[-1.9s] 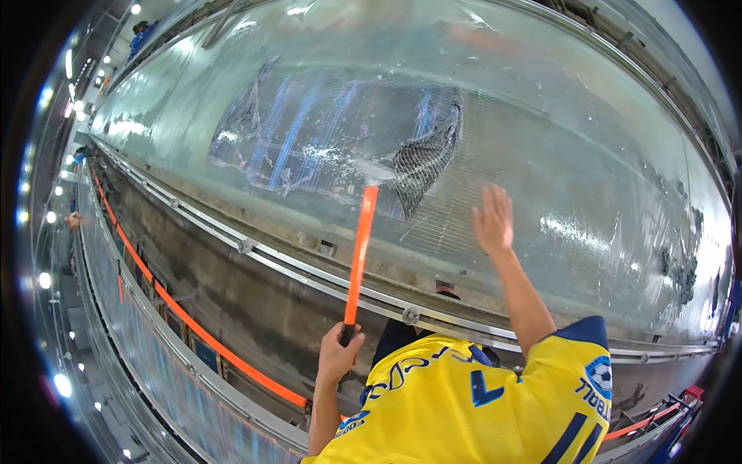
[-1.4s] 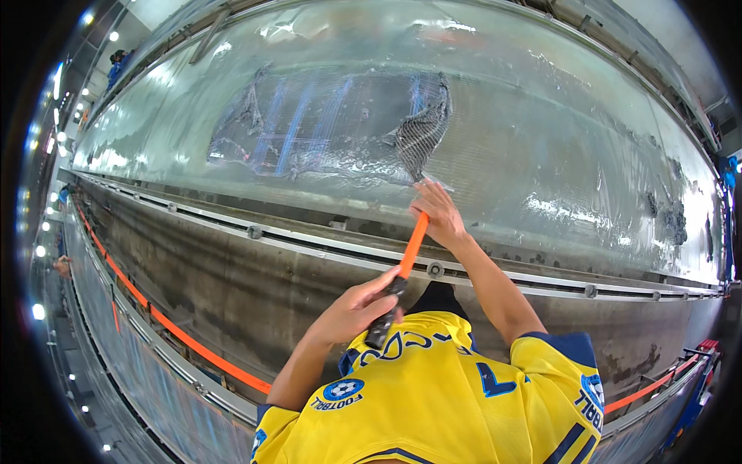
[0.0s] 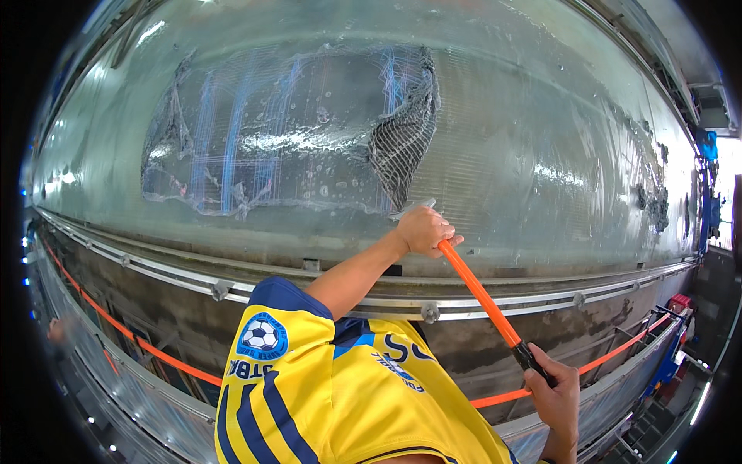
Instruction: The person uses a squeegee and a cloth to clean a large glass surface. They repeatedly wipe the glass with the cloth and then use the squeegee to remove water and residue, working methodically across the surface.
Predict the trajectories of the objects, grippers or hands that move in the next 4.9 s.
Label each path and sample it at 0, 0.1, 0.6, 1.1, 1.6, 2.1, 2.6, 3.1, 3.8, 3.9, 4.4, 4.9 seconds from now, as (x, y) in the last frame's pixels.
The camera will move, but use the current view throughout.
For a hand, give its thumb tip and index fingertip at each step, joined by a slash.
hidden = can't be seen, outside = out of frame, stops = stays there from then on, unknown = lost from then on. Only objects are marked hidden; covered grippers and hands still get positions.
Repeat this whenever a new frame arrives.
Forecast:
orange-handled squeegee: (478, 292) (487, 284) (544, 167) (492, 71) (481, 301) (487, 261) (538, 148) (498, 83) (514, 260) (517, 222) (509, 86) (520, 285)
left hand: (460, 241)/(435, 239) (462, 233)/(438, 231) (496, 125)/(474, 127) (463, 39)/(452, 41) (464, 250)/(442, 248) (460, 209)/(437, 210) (485, 108)/(468, 111) (466, 43)/(456, 44) (490, 211)/(467, 211) (491, 170)/(467, 171) (470, 49)/(454, 52) (499, 235)/(480, 237)
right hand: (529, 374)/(532, 349) (544, 362)/(545, 335) (630, 215)/(624, 197) (555, 79)/(540, 75) (530, 378)/(519, 348) (552, 331)/(540, 304) (622, 170)/(601, 164) (563, 102)/(546, 97) (571, 331)/(562, 302) (580, 288)/(569, 261) (577, 99)/(558, 94) (561, 355)/(559, 331)

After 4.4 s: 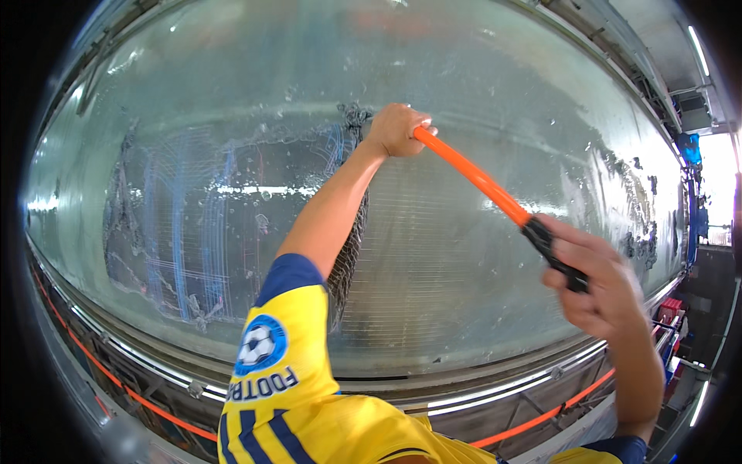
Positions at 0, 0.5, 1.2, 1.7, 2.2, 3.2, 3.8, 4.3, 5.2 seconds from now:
orange-handled squeegee: (479, 180) (480, 396) (472, 178) (409, 257) (255, 340) (100, 207) (77, 183) (77, 183) (88, 270)
wet gray-blue mesh cloth: (232, 220) (232, 220) (232, 220) (232, 220) (232, 220) (232, 220) (201, 209) (152, 224) (152, 224)
left hand: (432, 129)/(410, 135) (458, 350)/(438, 353) (428, 129)/(419, 128) (413, 337)/(420, 346) (270, 419)/(274, 412) (98, 260)/(95, 255) (73, 221)/(65, 214) (100, 225)/(98, 205) (63, 296)/(63, 287)
right hand: (566, 253)/(541, 226) (517, 459)/(517, 437) (517, 265)/(516, 227) (410, 360)/(407, 341) (364, 312)/(388, 284) (119, 308)/(110, 292) (189, 186)/(200, 165) (100, 268)/(97, 248) (74, 261)/(67, 249)

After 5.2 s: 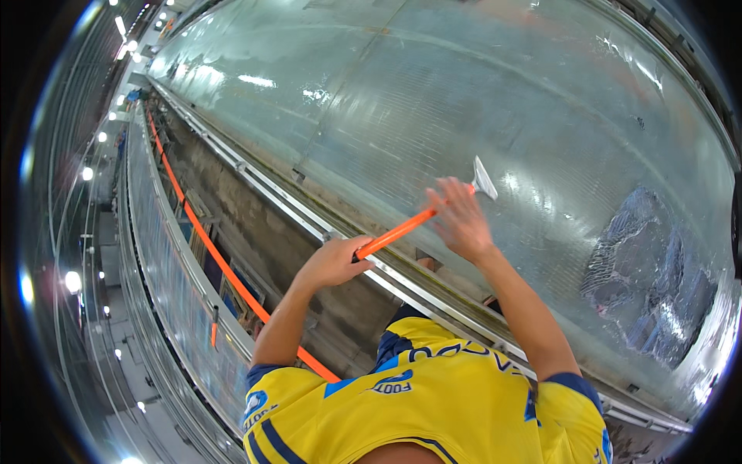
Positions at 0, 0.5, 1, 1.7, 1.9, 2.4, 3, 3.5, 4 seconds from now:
orange-handled squeegee: (408, 225) (295, 204) (283, 186) (450, 229) (374, 192) (363, 227) (365, 243) (331, 204) (540, 144)
left hand: (372, 262)/(368, 242) (229, 211)/(233, 198) (223, 196)/(228, 183) (377, 220)/(383, 201) (301, 194)/(306, 184) (301, 221)/(305, 204) (304, 266)/(305, 254) (273, 222)/(270, 210) (508, 104)/(506, 97)
right hand: (443, 220)/(439, 193) (347, 188)/(358, 197) (347, 183)/(351, 182) (504, 223)/(503, 235) (436, 202)/(437, 203) (441, 228)/(445, 241) (434, 232)/(445, 244) (386, 167)/(395, 174) (573, 133)/(580, 146)

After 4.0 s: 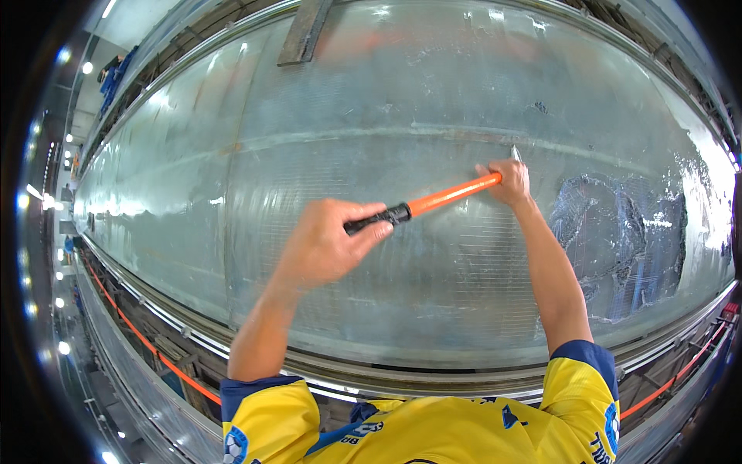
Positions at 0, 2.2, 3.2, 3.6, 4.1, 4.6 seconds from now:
orange-handled squeegee: (441, 198) (399, 351) (205, 213) (362, 139) (260, 286) (392, 294)
left hand: (373, 231)/(371, 212) (328, 385)/(320, 367) (149, 246)/(149, 250) (287, 120)/(281, 115) (199, 314)/(200, 323) (324, 348)/(319, 354)
right hand: (471, 169)/(484, 178) (446, 309)/(451, 325) (239, 195)/(245, 197) (416, 155)/(417, 155) (302, 268)/(305, 264) (427, 258)/(429, 255)

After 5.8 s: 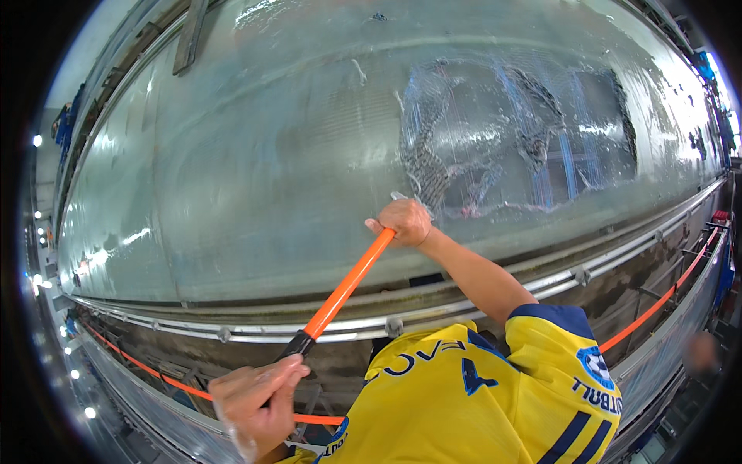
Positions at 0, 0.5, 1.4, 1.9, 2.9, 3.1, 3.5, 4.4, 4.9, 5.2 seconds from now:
orange-handled squeegee: (348, 284) (342, 89) (373, 335) (326, 198) (411, 345) (412, 321) (352, 208) (375, 306) (423, 294) (360, 184)
left hand: (295, 366)/(295, 357) (310, 130)/(323, 111) (331, 414)/(328, 405) (224, 266)/(214, 265) (388, 438)/(387, 431) (395, 423)/(392, 417) (267, 290)/(261, 305) (322, 382)/(322, 379) (388, 391)/(386, 392) (260, 236)/(254, 257)
right hand: (368, 222)/(395, 228) (356, 62)/(357, 60) (392, 264)/(416, 266) (362, 164)/(382, 169) (410, 273)/(432, 271) (409, 244)/(432, 247) (376, 160)/(398, 164) (401, 247)/(414, 245) (426, 222)/(449, 227) (388, 146)/(404, 151)

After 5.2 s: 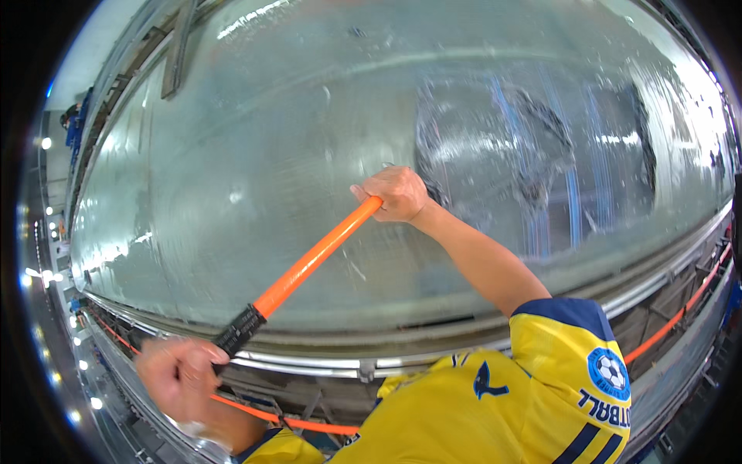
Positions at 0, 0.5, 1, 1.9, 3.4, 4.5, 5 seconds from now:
orange-handled squeegee: (311, 259) (328, 159) (391, 387) (352, 115) (326, 214) (442, 363) (334, 199)
left hand: (197, 349)/(203, 349) (258, 223)/(273, 231) outside/(347, 459) (247, 165)/(260, 181) (195, 306)/(224, 307) outside/(414, 458) (179, 292)/(194, 290)
right hand: (362, 191)/(379, 197) (368, 102)/(368, 104) (414, 312)/(433, 310) (389, 87)/(383, 85) (364, 150)/(377, 151) (444, 282)/(466, 281) (379, 151)/(388, 153)

